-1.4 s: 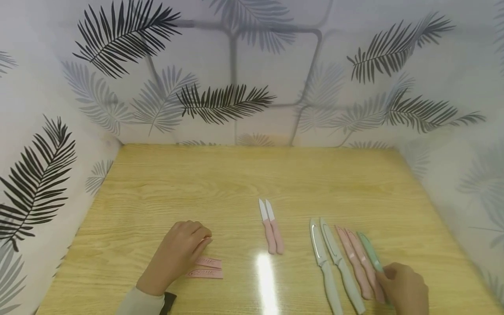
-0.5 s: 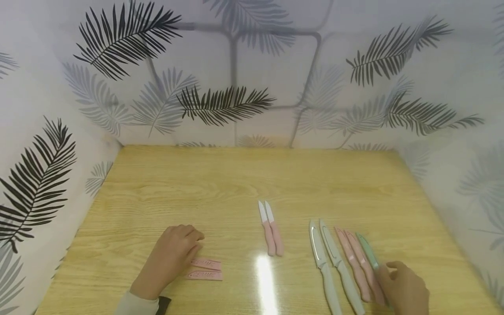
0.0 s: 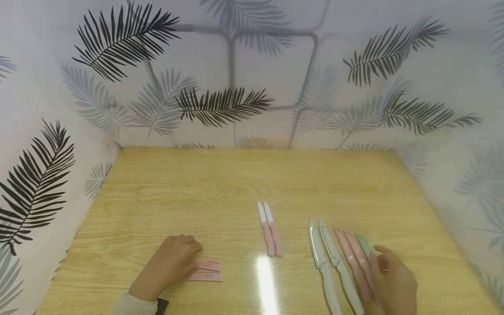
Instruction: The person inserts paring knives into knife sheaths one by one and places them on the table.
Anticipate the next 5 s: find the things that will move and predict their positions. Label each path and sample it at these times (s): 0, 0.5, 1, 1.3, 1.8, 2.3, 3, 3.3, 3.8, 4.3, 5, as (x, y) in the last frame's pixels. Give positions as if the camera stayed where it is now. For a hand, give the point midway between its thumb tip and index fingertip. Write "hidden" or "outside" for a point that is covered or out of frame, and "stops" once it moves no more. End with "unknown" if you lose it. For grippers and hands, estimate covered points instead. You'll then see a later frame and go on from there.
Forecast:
pink paring knife with white blade: (265, 228) (265, 228) (265, 228) (265, 228) (265, 228) (265, 228) (265, 228) (265, 228) (265, 228) (263, 229) (253, 236)
pink knife sheath: (205, 264) (205, 264) (209, 261) (210, 261) (210, 259) (210, 255) (208, 248) stops
right hand: (364, 242) (332, 247) (318, 252) (316, 253) (313, 256) (311, 256) (292, 232) (277, 226) (267, 223) (265, 230) (261, 234)

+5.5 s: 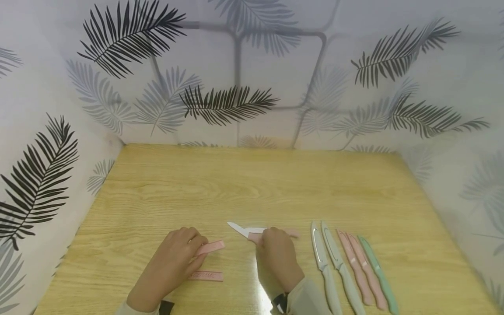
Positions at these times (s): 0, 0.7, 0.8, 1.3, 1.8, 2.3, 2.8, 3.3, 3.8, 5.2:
pink paring knife with white blade: (254, 237) (257, 235) (259, 235) (263, 246) (262, 250) (260, 252) (256, 252) (249, 252) (247, 252) (350, 255)
pink knife sheath: (209, 248) (208, 241) (207, 240) (208, 237) (212, 237) (213, 239) (214, 240) (224, 245) (224, 246) (334, 234)
left hand: (210, 242) (212, 235) (212, 234) (214, 230) (216, 231) (218, 232) (221, 234) (228, 237) (228, 237) (213, 244)
right hand: (262, 238) (266, 238) (268, 237) (275, 249) (273, 250) (272, 252) (269, 254) (264, 253) (261, 253) (347, 258)

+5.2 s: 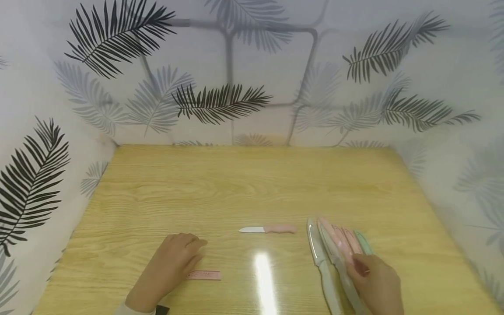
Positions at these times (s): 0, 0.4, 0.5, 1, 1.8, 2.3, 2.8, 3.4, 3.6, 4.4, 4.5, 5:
pink paring knife with white blade: (345, 250) (385, 260) (386, 262) stops
pink knife sheath: (328, 230) (374, 239) (375, 240) stops
pink knife sheath: (203, 275) (203, 275) (203, 275) (203, 275) (203, 275) (203, 275) (203, 275) (205, 271) (205, 269) (211, 257) (213, 252) (214, 242)
left hand: (209, 243) (204, 248) (204, 250) (207, 248) (207, 247) (206, 248) (209, 259) (207, 262) (207, 261) (215, 249) (215, 246) (216, 237)
right hand: (342, 253) (381, 265) (382, 266) (381, 268) (382, 268) (381, 261) (349, 243) (319, 244) (322, 243) (312, 235) (308, 233) (282, 224)

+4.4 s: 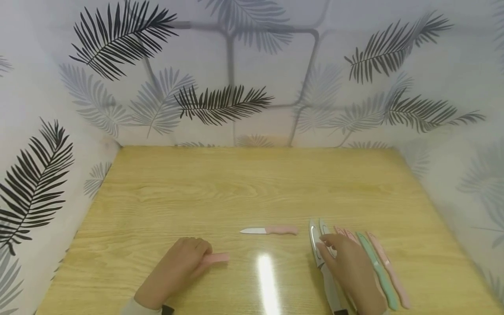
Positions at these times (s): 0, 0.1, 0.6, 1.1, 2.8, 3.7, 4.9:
pink paring knife with white blade: (269, 230) (269, 230) (269, 230) (270, 230) (268, 232) (267, 245) (261, 249)
pink knife sheath: (213, 258) (214, 253) (216, 243) stops
left hand: (216, 250) (216, 246) (218, 238) stops
right hand: (314, 237) (310, 234) (284, 225) (269, 224) (272, 228) (269, 240) (264, 243)

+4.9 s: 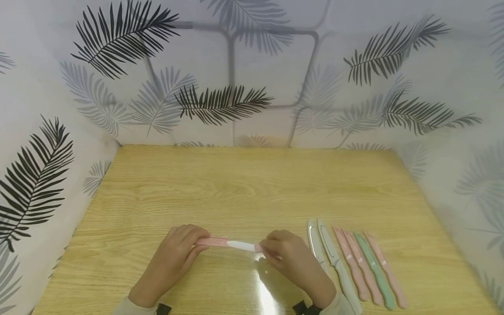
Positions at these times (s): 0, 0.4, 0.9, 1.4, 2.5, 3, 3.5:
pink paring knife with white blade: (260, 249) (255, 249) (248, 248) (247, 248) (340, 246) (407, 266) (400, 268)
pink knife sheath: (213, 242) (216, 243) (221, 244) (223, 245) (324, 229) (392, 244) (387, 247)
left hand: (214, 235) (219, 236) (224, 237) (226, 238) (209, 240) stops
right hand: (263, 242) (257, 242) (253, 241) (252, 242) (336, 242) (396, 262) (391, 264)

